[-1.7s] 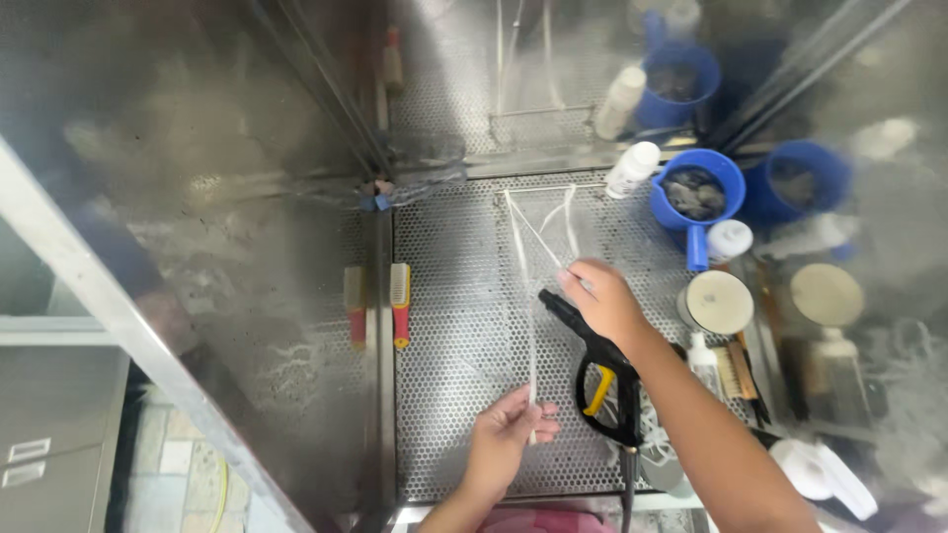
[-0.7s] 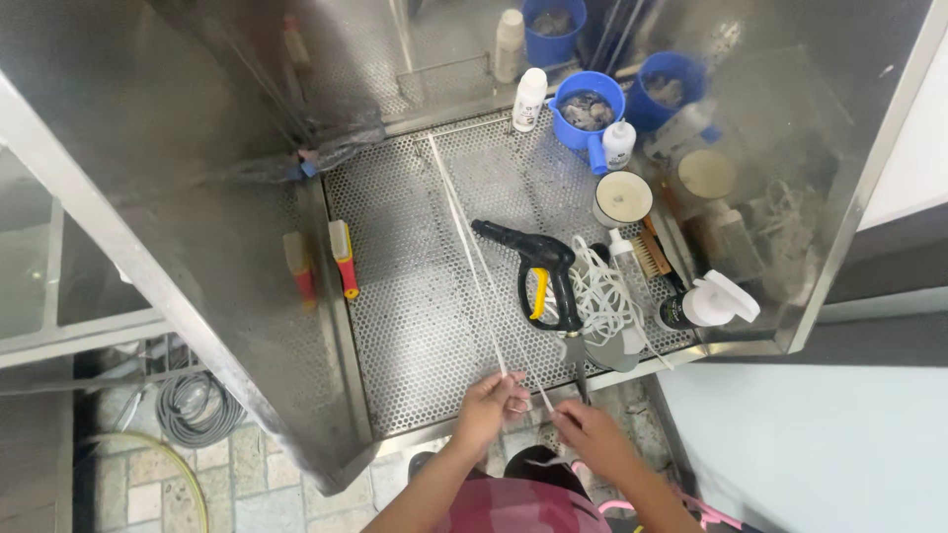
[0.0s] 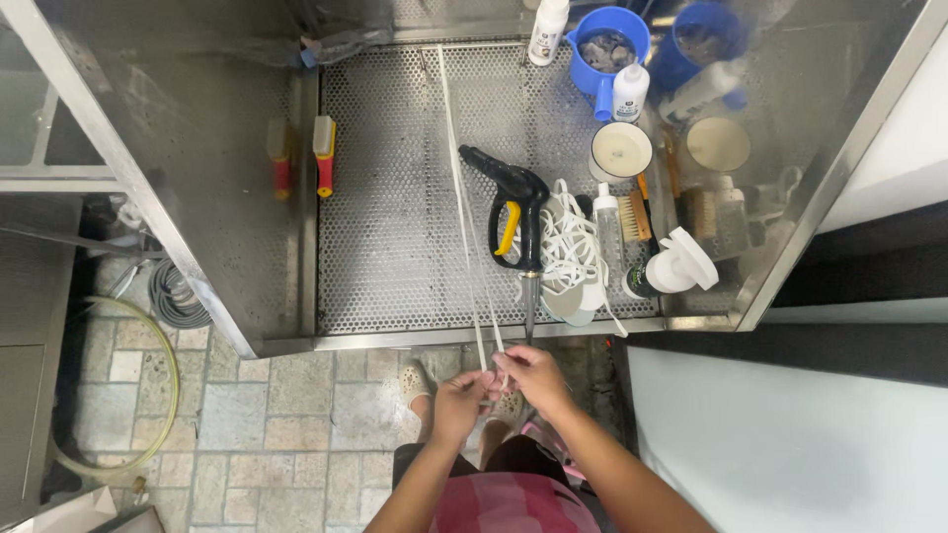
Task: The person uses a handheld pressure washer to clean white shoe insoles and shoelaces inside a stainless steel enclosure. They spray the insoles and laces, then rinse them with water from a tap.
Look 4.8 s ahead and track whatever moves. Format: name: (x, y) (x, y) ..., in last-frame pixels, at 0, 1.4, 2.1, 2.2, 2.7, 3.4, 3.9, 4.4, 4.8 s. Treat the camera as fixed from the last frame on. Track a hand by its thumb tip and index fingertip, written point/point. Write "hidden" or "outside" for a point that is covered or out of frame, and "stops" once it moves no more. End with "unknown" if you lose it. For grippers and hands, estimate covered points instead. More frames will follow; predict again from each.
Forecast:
white shoelace: (464, 215) (452, 213) (448, 220) (450, 224) (447, 233) (458, 224) (451, 224) (444, 239) (445, 240)
black spray gun with yellow trigger: (517, 195) (517, 195) (517, 195) (514, 187) (573, 311) outside outside (520, 444) (504, 321)
left hand: (489, 372)/(498, 376) (467, 390)/(479, 391) (458, 407)/(460, 407) (456, 406)/(458, 405) (457, 410)/(459, 407) (474, 404)/(480, 403) (466, 405)/(472, 402) (463, 422)/(468, 420) (458, 430)/(463, 428)
right hand: (498, 357)/(495, 360) (471, 351)/(469, 349) (512, 240)/(543, 218) (512, 233)/(536, 220) (583, 363)/(564, 350) outside outside (510, 483)/(512, 492) (492, 352)/(499, 367)

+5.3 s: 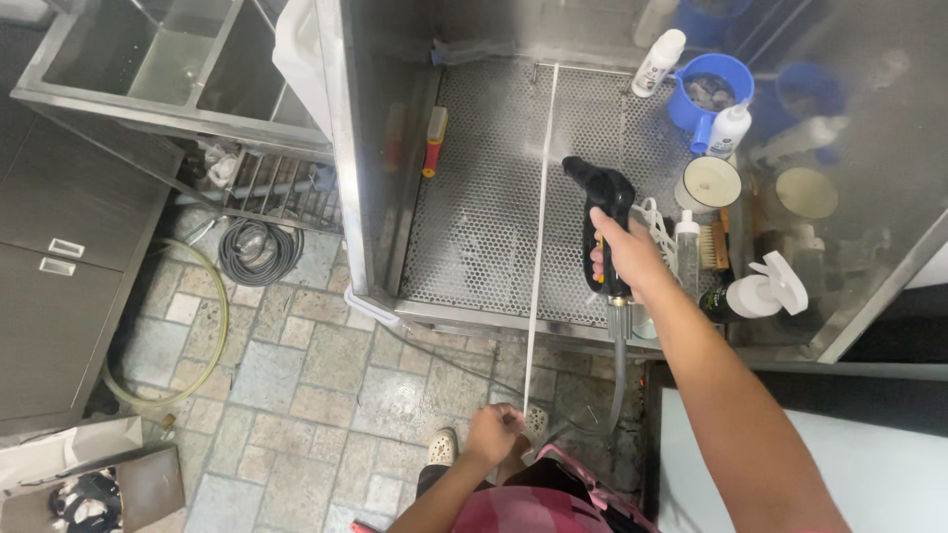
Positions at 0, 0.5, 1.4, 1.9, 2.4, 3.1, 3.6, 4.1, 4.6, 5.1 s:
white shoelace: (539, 240) (542, 247) (554, 246) (542, 244) (542, 248) (529, 237) (532, 142) (529, 151) (549, 118) (549, 149)
black spray gun with yellow trigger: (606, 200) (620, 128) (604, 520) outside (621, 412) (648, 194) (601, 204) (604, 188) stops
left hand: (520, 422)/(521, 419) (520, 425)/(521, 422) (541, 433)/(544, 433) (522, 424)/(526, 422) (523, 431)/(528, 433) (482, 395)/(485, 395) (462, 181)/(442, 166) (513, 195)/(511, 194) (554, 249)/(557, 250) (575, 216)/(576, 224)
right hand: (594, 212)/(599, 237) (607, 139)/(611, 165) outside outside (604, 449)/(600, 466) (641, 213)/(627, 224) (594, 213)/(592, 222) (600, 214)/(625, 189) (555, 196)/(551, 185) (654, 200)/(648, 199)

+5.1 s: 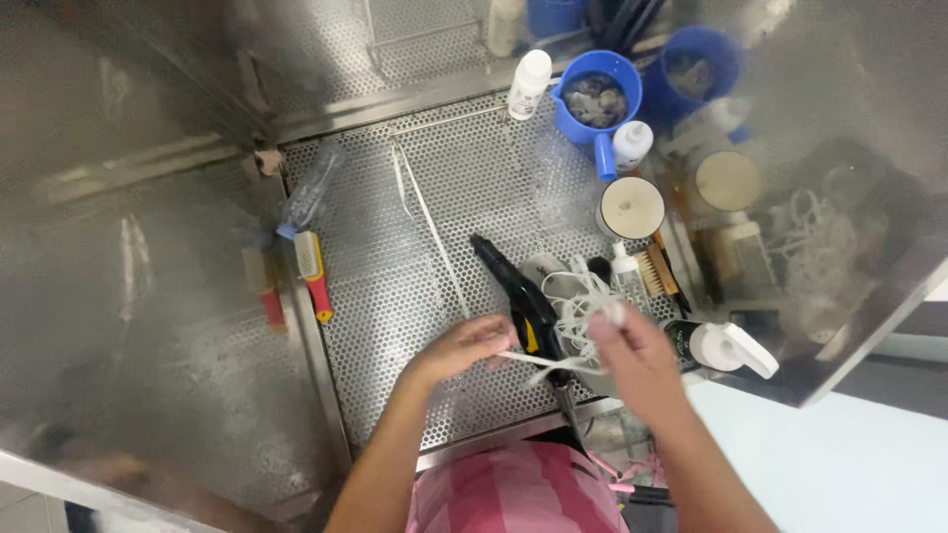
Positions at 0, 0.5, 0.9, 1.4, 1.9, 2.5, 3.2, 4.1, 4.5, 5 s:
white shoelace: (449, 269) (573, 312) (636, 315) (614, 300) hidden hidden hidden hidden hidden hidden
black spray gun with yellow trigger: (524, 301) (524, 301) (524, 301) (510, 297) (318, 320) (310, 332) (305, 382) (305, 382) (305, 382) hidden
cream bowl with dark rim: (631, 209) (631, 209) (631, 209) (631, 209) (623, 202) (611, 200) (499, 224) (414, 199) (426, 377) outside
left hand: (510, 341)/(514, 341) (568, 323)/(569, 320) (594, 316)/(578, 257) (539, 321)/(509, 294) (327, 346)/(311, 337) (365, 372)/(295, 367) outside outside outside outside
right hand: (597, 328)/(588, 320) (591, 376)/(626, 279) (663, 340)/(660, 313) (597, 343)/(609, 310) (636, 219)/(649, 222) (622, 219)/(615, 212) (523, 235)/(527, 214) (423, 226)/(438, 187) (446, 392)/(437, 372) outside

